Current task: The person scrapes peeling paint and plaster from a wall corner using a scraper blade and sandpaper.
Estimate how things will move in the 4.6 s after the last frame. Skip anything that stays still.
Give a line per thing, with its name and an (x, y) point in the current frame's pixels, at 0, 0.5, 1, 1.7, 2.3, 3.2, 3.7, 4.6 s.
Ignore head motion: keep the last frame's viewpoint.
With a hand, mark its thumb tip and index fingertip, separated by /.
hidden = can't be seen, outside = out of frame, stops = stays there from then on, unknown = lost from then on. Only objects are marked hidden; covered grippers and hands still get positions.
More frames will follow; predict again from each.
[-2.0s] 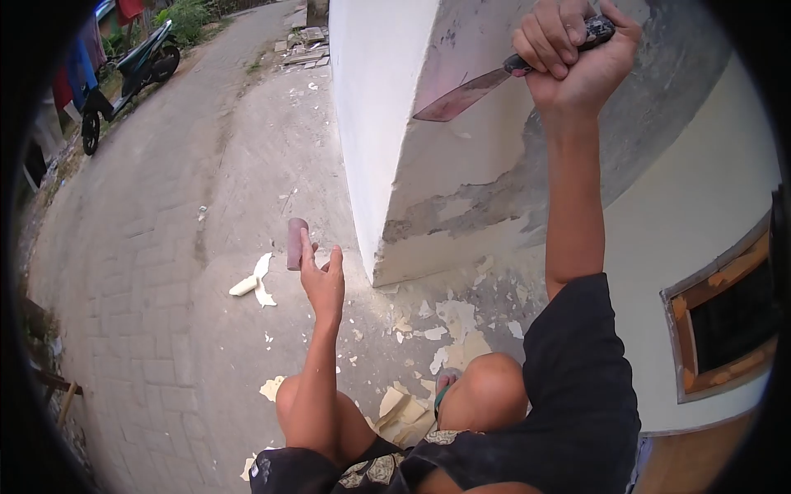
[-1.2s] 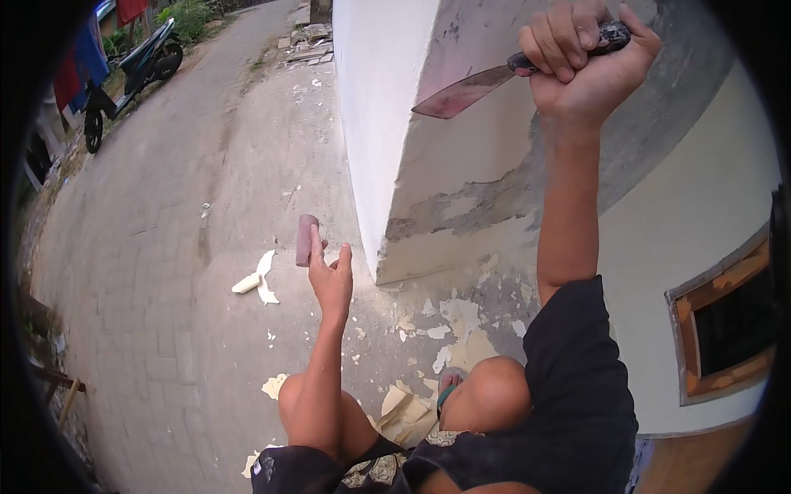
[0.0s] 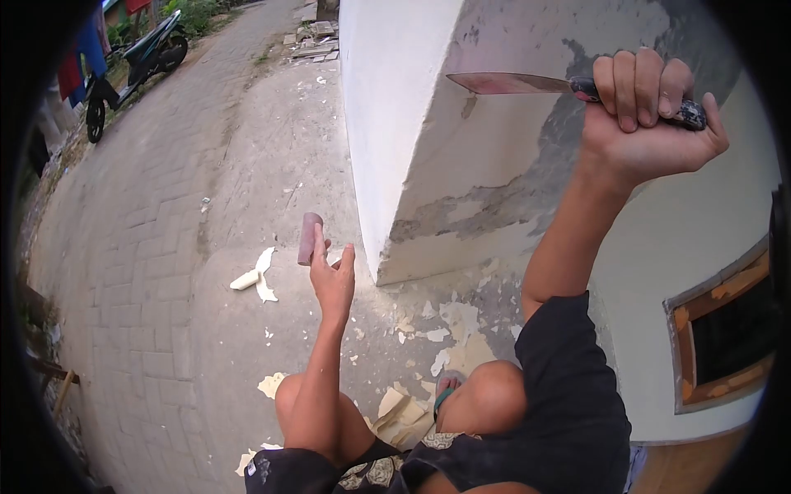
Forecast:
pink-stained metal scraper with black handle: (569, 86) (570, 85) (559, 89) (624, 110) (595, 67) (460, 78) (448, 100) (416, 124)
right hand: (717, 107)/(669, 115) (706, 94)/(667, 108) (676, 69)/(638, 94) (743, 172)/(706, 165) unknown

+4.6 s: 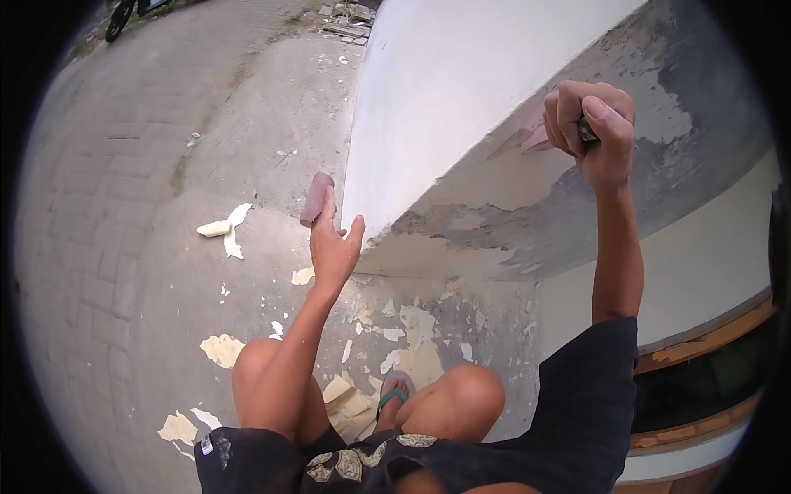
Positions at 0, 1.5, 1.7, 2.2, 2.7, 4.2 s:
pink-stained metal scraper with black handle: (546, 141) (583, 126) (593, 122) (583, 119) (598, 127) (565, 117)
right hand: (596, 85)/(585, 132) (687, 120)/(650, 138) (700, 111)/(664, 133) (685, 97)/(659, 129) (722, 140)/(681, 157) (671, 53)/(635, 106)

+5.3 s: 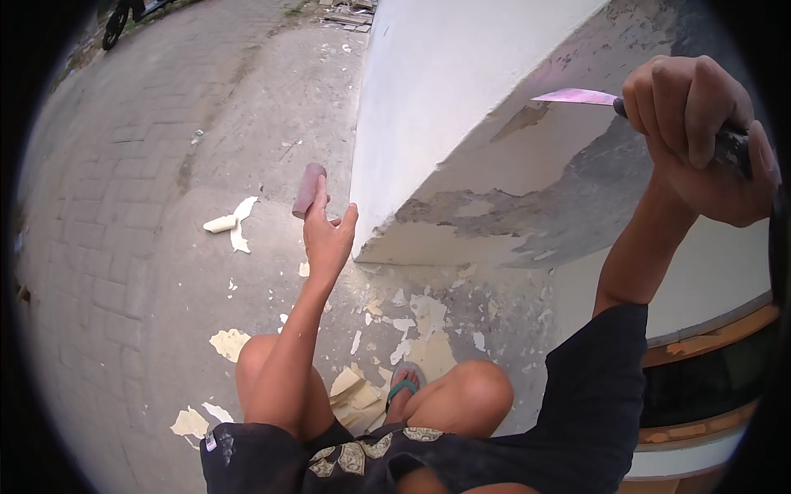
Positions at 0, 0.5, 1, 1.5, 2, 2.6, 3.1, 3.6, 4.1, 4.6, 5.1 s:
pink-stained metal scraper with black handle: (614, 103) (601, 90) (660, 93) (642, 102) (628, 104) (506, 156) (406, 215) (537, 160) (382, 234) (648, 159) (572, 183)
rolled maroon sandpaper: (308, 190) (309, 191) (308, 188) (313, 190) (315, 190) (307, 189) (307, 186) (309, 187) (338, 155) (307, 187) (319, 188)
left hand: (353, 206)/(321, 179) (352, 204)/(320, 178) (352, 203)/(319, 177) (356, 206)/(325, 180) (357, 207)/(325, 181) (353, 206)/(321, 178) (355, 206)/(320, 174) (350, 207)/(319, 179) (371, 235)/(356, 211) (346, 215)/(318, 175) (354, 218)/(331, 178)
right hand: (748, 138)/(702, 148) (734, 121)/(687, 131) unknown

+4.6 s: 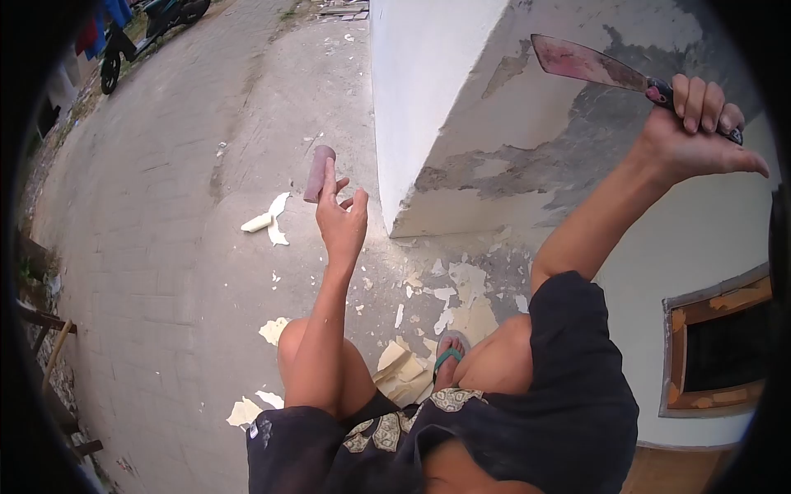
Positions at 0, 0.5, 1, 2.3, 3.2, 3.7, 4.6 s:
pink-stained metal scraper with black handle: (638, 83) (574, 125) (578, 134) (570, 115) (582, 130) (572, 114) (577, 120)
rolled maroon sandpaper: (319, 173) (331, 171) (313, 178) (288, 182) (283, 186) (289, 187) (290, 185)
left hand: (359, 191)/(328, 160) (369, 193)/(342, 160) (346, 201)/(319, 171) (321, 199)/(294, 166) (318, 206)/(288, 172) (327, 205)/(298, 174) (326, 207)/(297, 172)
right hand: (766, 189)/(713, 127) (656, 168)/(627, 172) (657, 202)/(627, 190) (650, 142)/(619, 149) (661, 183)/(632, 179) (651, 162)/(621, 157) (657, 168)/(624, 160)

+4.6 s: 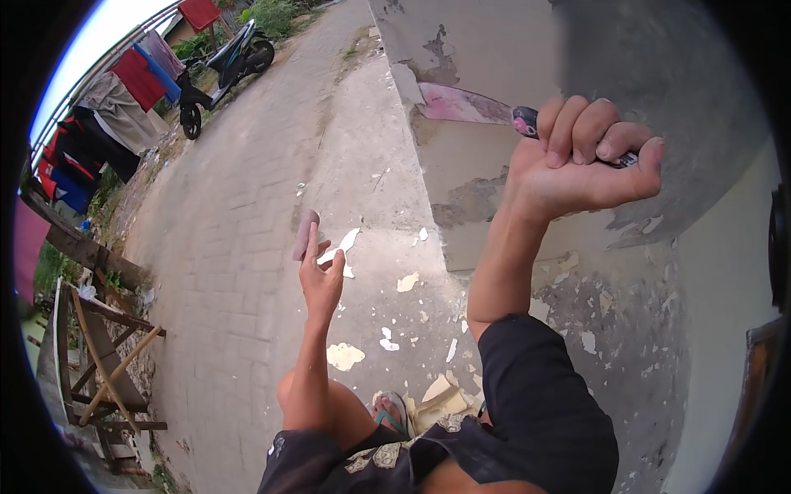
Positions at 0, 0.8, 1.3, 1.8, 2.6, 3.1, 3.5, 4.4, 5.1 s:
pink-stained metal scraper with black handle: (512, 117) (484, 115) (486, 116) (443, 144) (492, 161) (442, 144) (511, 161) (500, 156) (494, 172)
right hand: (677, 153)/(613, 156) (640, 129)/(581, 139) (672, 157)/(599, 160) (581, 137)/(531, 169) (626, 205)/(569, 206) (568, 149)/(520, 175) (640, 222)/(585, 224) (639, 204)/(584, 207) (623, 229)/(568, 231)

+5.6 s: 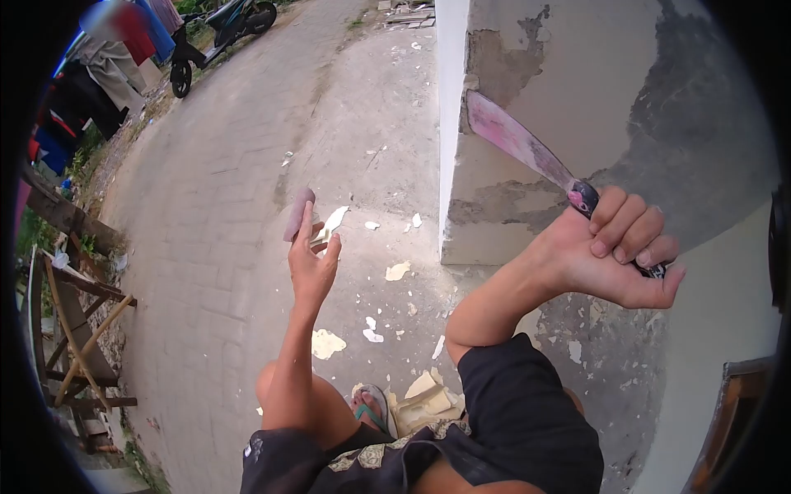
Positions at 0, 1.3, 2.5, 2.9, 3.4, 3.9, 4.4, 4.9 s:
pink-stained metal scraper with black handle: (566, 183) (559, 222) (529, 246) (513, 281) (501, 292) (494, 213) (553, 187) (526, 159)
rolled maroon sandpaper: (298, 215) (297, 206) (389, 89) (386, 72) (394, 85) (272, 111) (245, 131) (234, 133)
left hand: (337, 236)/(309, 201) (336, 226)/(310, 196) (441, 112)/(408, 75) (457, 107)/(396, 54) (456, 107)/(404, 66) (300, 105)/(286, 93) (259, 122)/(249, 115) (252, 123)/(239, 116)
right hand: (688, 282)/(642, 271) (674, 344)/(620, 309) unknown

